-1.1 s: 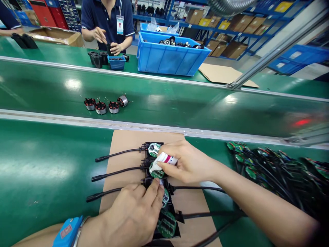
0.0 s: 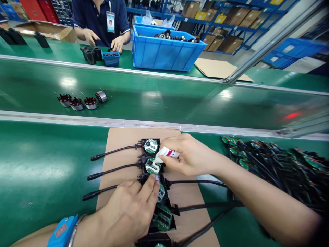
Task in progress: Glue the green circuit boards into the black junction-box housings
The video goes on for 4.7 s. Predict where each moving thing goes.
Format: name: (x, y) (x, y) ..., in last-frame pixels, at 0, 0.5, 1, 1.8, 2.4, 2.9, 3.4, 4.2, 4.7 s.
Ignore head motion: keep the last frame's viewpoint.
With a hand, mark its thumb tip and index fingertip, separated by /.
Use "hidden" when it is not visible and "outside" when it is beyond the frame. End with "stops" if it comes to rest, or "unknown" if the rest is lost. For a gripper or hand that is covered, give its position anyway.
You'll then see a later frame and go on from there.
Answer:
white glue tube with red band: (167, 154) (174, 177) (171, 184) (172, 176) (167, 204) (182, 219) (176, 204) (170, 246) outside
left hand: (148, 202)/(159, 183) (146, 236)/(161, 216) outside/(156, 211) (141, 244)/(156, 215) outside outside outside outside outside
right hand: (163, 156)/(172, 161) (171, 185)/(171, 187) (168, 191)/(169, 198) (170, 183)/(171, 188) (163, 217)/(170, 222) (181, 233)/(190, 243) (173, 216)/(178, 223) outside outside

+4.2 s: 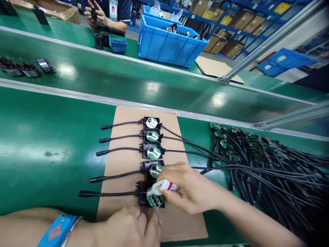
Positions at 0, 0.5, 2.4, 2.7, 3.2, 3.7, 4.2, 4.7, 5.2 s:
white glue tube with red band: (164, 186) (177, 202) (192, 117) (195, 120) stops
round green circuit board with black cables: (155, 197) (155, 197) (155, 197) (155, 197) (160, 199) (154, 191) (153, 189) (153, 190) (157, 191)
right hand: (165, 189)/(164, 194) (178, 202)/(177, 211) (203, 113)/(201, 113) (184, 191)/(180, 188) (188, 213)/(178, 212) (173, 215)/(156, 196) (167, 211)/(157, 202) (169, 213)/(157, 201) (180, 209)/(179, 211)

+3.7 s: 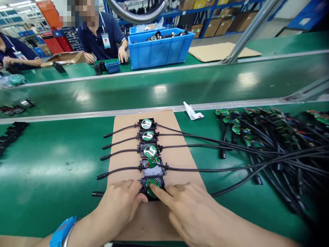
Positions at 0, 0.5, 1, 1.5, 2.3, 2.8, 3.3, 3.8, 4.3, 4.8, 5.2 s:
round green circuit board with black cables: (152, 162) (152, 162) (152, 162) (152, 162) (152, 162) (152, 162) (158, 172) (154, 166) stops
left hand: (140, 192)/(141, 193) (134, 190)/(141, 188) (133, 193)/(142, 183) (147, 202)/(155, 192) (147, 206)/(163, 189) (150, 211)/(165, 190) (133, 175)/(138, 176) (138, 171)/(140, 174) (139, 166)/(144, 167) (140, 165)/(143, 171) (134, 167)/(138, 171)
right hand: (173, 210)/(155, 192) (166, 207)/(158, 199) (168, 208)/(157, 198) (178, 203)/(177, 205) (174, 190)/(171, 197) (174, 188)/(175, 199) (184, 178)/(175, 176) (175, 175)/(171, 180) (166, 178)/(160, 175) (166, 176)/(158, 173) (166, 176)/(158, 172)

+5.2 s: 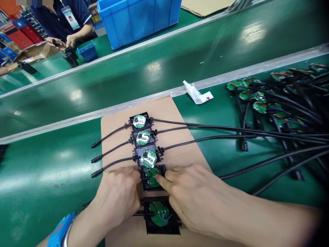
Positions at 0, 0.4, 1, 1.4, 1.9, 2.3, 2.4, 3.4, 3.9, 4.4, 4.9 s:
left hand: (130, 182)/(136, 186) (130, 190)/(146, 175) (149, 194)/(161, 189) (149, 196)/(162, 189) (148, 201)/(166, 181) (150, 200)/(167, 178) (151, 200)/(167, 177) (128, 165)/(132, 161) (127, 162)/(132, 163) (131, 154)/(132, 161) (136, 155)/(137, 159)
right hand: (170, 191)/(160, 184) (171, 194)/(159, 184) (180, 189)/(180, 195) (178, 177)/(180, 185) (180, 180)/(175, 183) (175, 176)/(169, 179) (175, 176)/(168, 179) (174, 153)/(169, 155) (186, 169)/(183, 178) (174, 157)/(177, 165) (169, 165)/(164, 165)

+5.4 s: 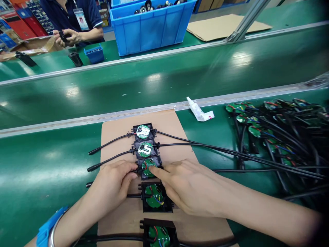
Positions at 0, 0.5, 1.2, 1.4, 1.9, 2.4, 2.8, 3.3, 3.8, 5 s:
round green circuit board with black cables: (149, 167) (149, 166) (150, 166) (150, 166) (152, 164) (150, 162) (151, 163) (147, 171) (145, 177) (149, 168)
left hand: (133, 171)/(140, 168) (132, 175)/(137, 174) (144, 178)/(153, 180) (143, 178)/(153, 178) (141, 182)/(159, 171) (142, 185)/(161, 167) (143, 183)/(159, 166) (125, 185)/(144, 174) (133, 181)/(144, 178) (136, 186)/(149, 173)
right hand: (168, 181)/(159, 178) (163, 187)/(151, 172) (170, 173)/(171, 178) (167, 163)/(173, 173) (168, 167)/(175, 174) (171, 165)/(168, 171) (169, 163)/(167, 169) (162, 182)/(156, 177) (149, 179)/(157, 185) (159, 178)/(159, 163)

